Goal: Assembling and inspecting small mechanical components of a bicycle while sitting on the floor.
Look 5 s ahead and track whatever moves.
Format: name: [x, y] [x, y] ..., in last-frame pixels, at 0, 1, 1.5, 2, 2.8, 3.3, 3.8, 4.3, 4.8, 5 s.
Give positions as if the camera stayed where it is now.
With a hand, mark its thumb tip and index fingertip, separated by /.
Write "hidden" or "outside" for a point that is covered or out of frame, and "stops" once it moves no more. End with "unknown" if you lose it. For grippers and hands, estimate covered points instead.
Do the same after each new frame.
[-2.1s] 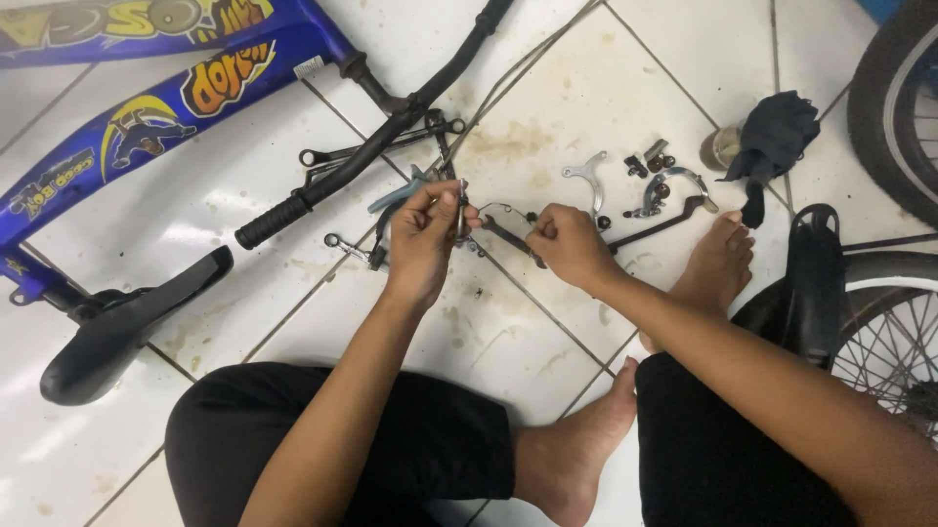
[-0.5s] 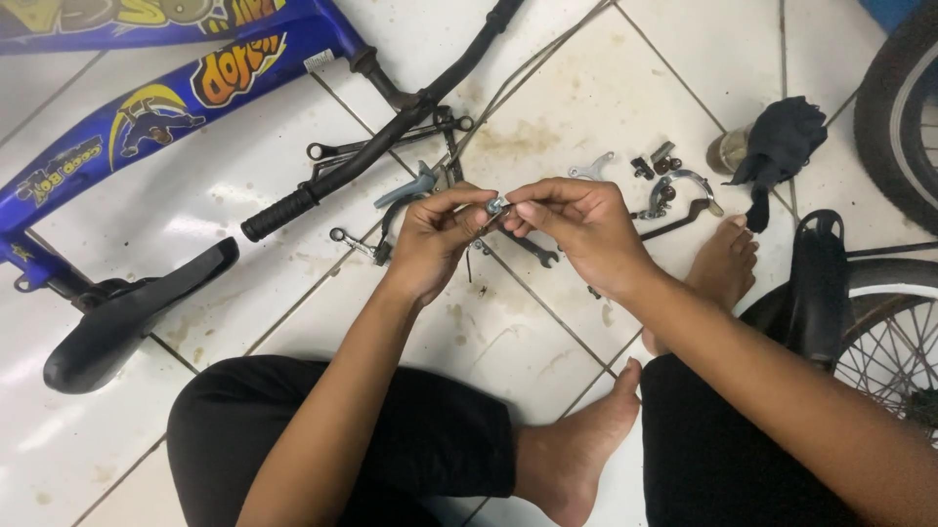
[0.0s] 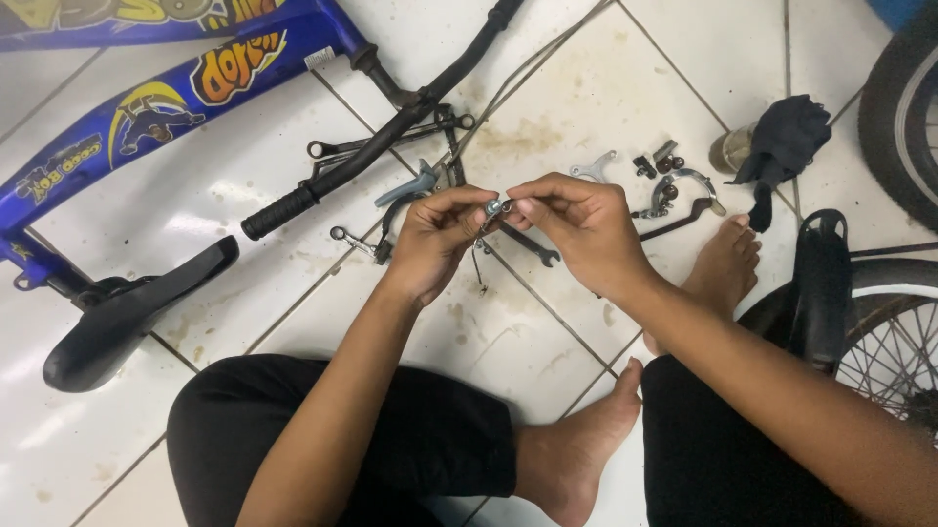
bent wire brake spring: [487, 228] [504, 237] [499, 213] [501, 212] [507, 205] [505, 209] [489, 228] [486, 222] [488, 211] [487, 211]
right hand: [519, 202]/[506, 196] [480, 232]/[491, 195] [517, 210]/[497, 198] [503, 227]/[499, 193] [507, 228]/[503, 174] [498, 235]/[503, 181] [502, 219]/[515, 190] [517, 200]/[518, 209] [535, 182]/[535, 194] [533, 184]/[536, 195]

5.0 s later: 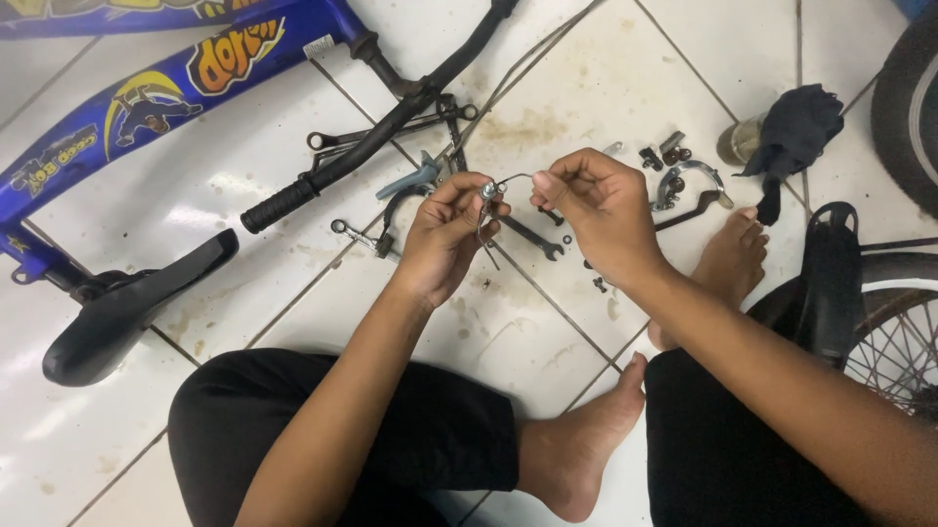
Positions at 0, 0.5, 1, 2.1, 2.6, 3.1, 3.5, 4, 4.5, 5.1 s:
silver brake pivot bolt: [490, 190] [488, 188] [498, 196] [471, 184] [473, 185] [475, 186] [499, 206] stops
bent wire brake spring: [491, 203] [489, 199] [487, 214] [466, 197] [468, 197] [469, 197] [488, 221] stops
left hand: [484, 198]/[490, 184] [486, 199]/[489, 182] [495, 204]/[502, 191] [467, 193]/[473, 179] [466, 191]/[474, 178] [468, 191]/[476, 177] [495, 208]/[506, 197] stops
right hand: [537, 176]/[541, 188] [525, 195]/[528, 171] [516, 190]/[513, 183] [514, 229]/[506, 212] [471, 239]/[469, 229] [513, 199]/[511, 185] [503, 196]/[500, 185] [517, 198]/[498, 191] [514, 200]/[493, 191] [509, 199]/[495, 187]

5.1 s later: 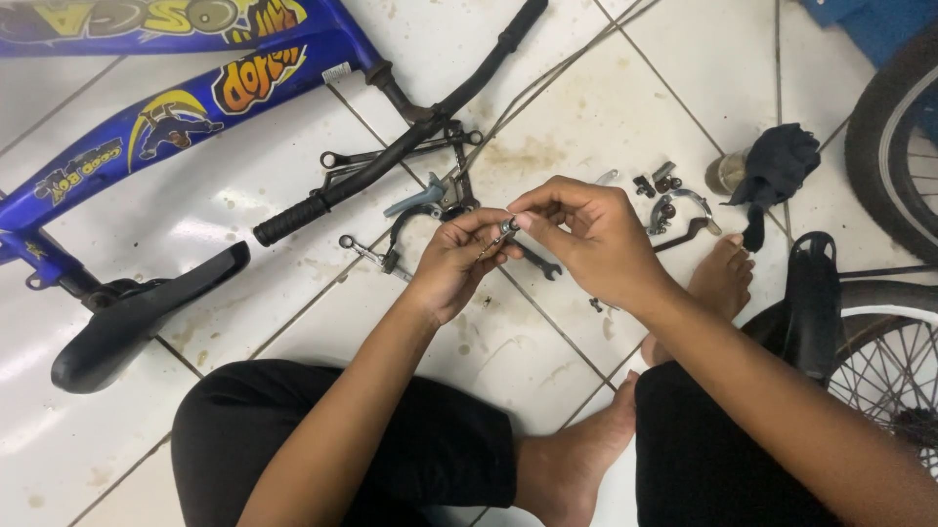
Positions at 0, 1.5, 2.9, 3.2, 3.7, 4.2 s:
right hand: [519, 220]/[506, 209] [511, 226]/[500, 209] [505, 239]/[502, 223] [508, 247]/[501, 220] [509, 230]/[508, 225] [511, 235]/[508, 225]

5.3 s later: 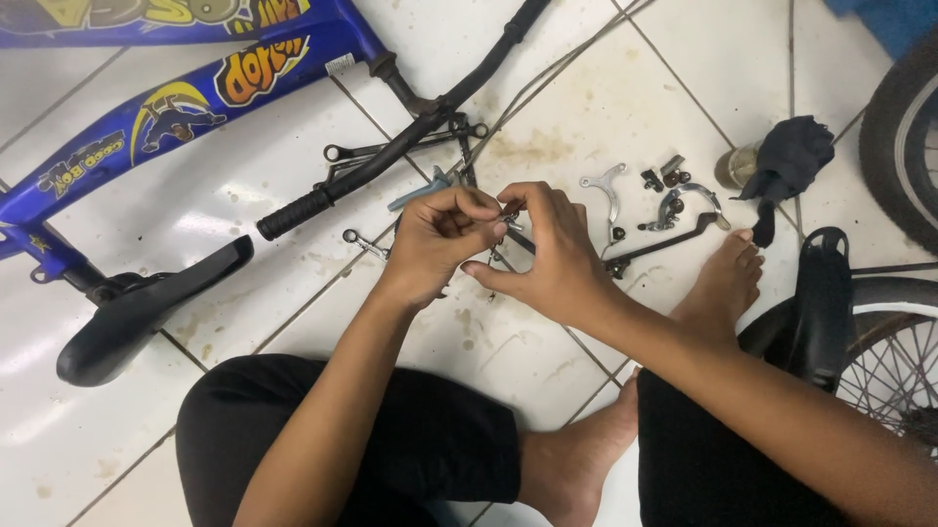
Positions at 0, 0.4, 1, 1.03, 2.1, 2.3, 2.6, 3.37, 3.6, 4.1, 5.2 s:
silver brake pivot bolt: [509, 221] [506, 220] [507, 216] [507, 216] [502, 218] [506, 217] [506, 220] [512, 217] [517, 214] [483, 201] [476, 200]
bent wire brake spring: [498, 239] [509, 230] [504, 230] [504, 230] [489, 243] [493, 242] [493, 246] [495, 248] [499, 245] [477, 215] [474, 207]
small silver nut: [511, 222] [509, 221] [508, 215] [508, 215] [505, 216] [509, 217] [511, 222] [515, 217] [520, 214] [486, 199] hidden
left hand: [506, 231]/[493, 218] [500, 223]/[490, 209] [499, 216]/[509, 201] [499, 216]/[509, 201] [499, 213]/[504, 198] [503, 216]/[507, 197] [504, 220]/[506, 206] [511, 230]/[512, 206] [512, 224]/[514, 208] [480, 205]/[483, 187] [469, 198]/[476, 184]
right hand: [472, 274]/[502, 200] [481, 266]/[508, 195] [480, 261]/[515, 166] [480, 261]/[515, 166] [515, 224]/[505, 203] [513, 220]/[511, 212] [508, 223]/[508, 217] [518, 226]/[515, 223] [521, 225]/[519, 215] [517, 227]/[510, 214] [484, 249]/[484, 248]

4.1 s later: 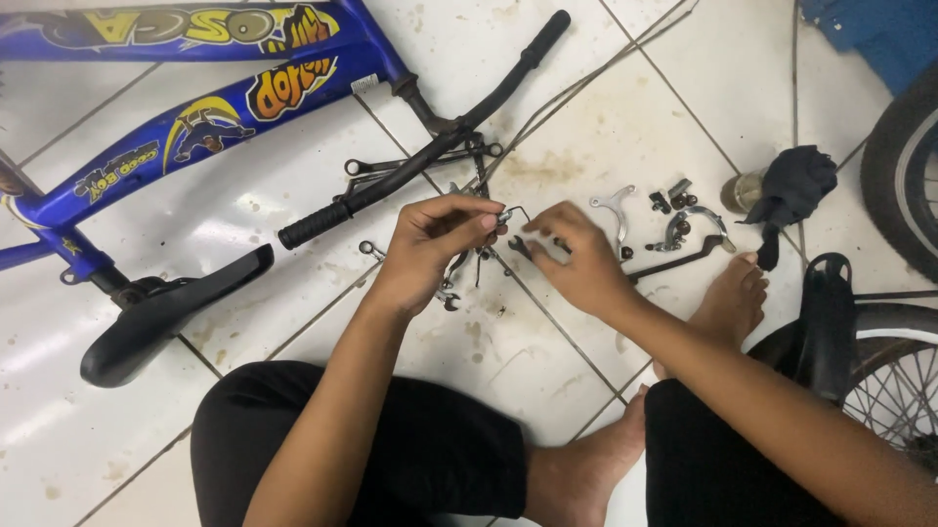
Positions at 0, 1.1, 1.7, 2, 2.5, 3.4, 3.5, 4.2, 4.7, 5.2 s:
silver brake pivot bolt: [501, 218] [494, 217] [518, 229] [526, 237] [528, 240] stops
bent wire brake spring: [495, 231] [493, 224] [510, 242] [513, 259] stops
small steel hex nut: hidden hidden [552, 221] [537, 236] [539, 239] stops
left hand: [499, 222]/[501, 205] [488, 215]/[494, 201] [515, 235]/[517, 218] [529, 240]/[531, 225] [529, 244]/[531, 230] stops
right hand: [530, 244]/[524, 231] [495, 263]/[495, 263] [548, 230]/[552, 214] [541, 245]/[537, 231] [547, 247]/[538, 238] [552, 246]/[541, 237] [555, 243]/[541, 238] [544, 262]/[542, 219] [545, 254]/[537, 232] [541, 248]/[534, 232]

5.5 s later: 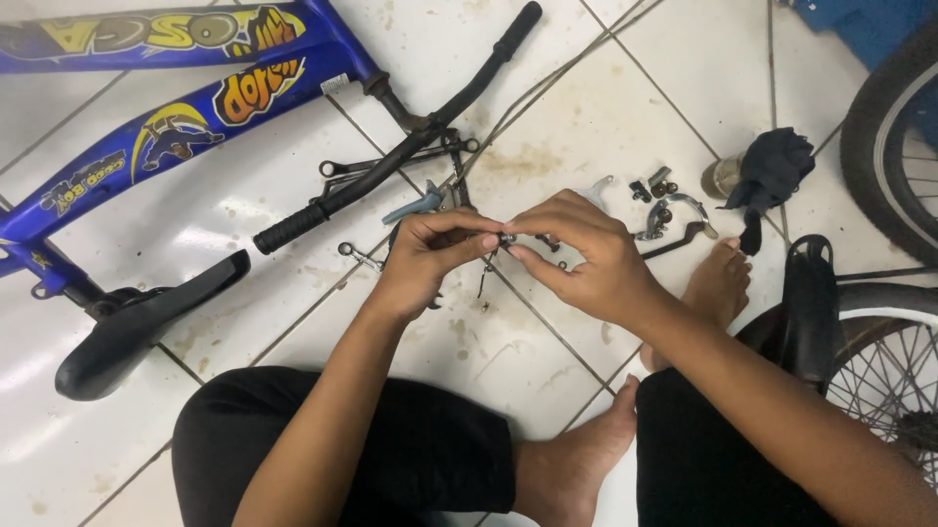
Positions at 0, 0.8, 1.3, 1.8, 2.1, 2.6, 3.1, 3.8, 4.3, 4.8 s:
right hand: [512, 244]/[499, 227] [514, 241]/[507, 206] [510, 244]/[506, 214] [514, 246]/[512, 216] [515, 244]/[508, 223] [508, 250]/[514, 211] [505, 248]/[504, 214] [510, 237]/[498, 227] [513, 238]/[499, 232] [511, 242]/[503, 222]

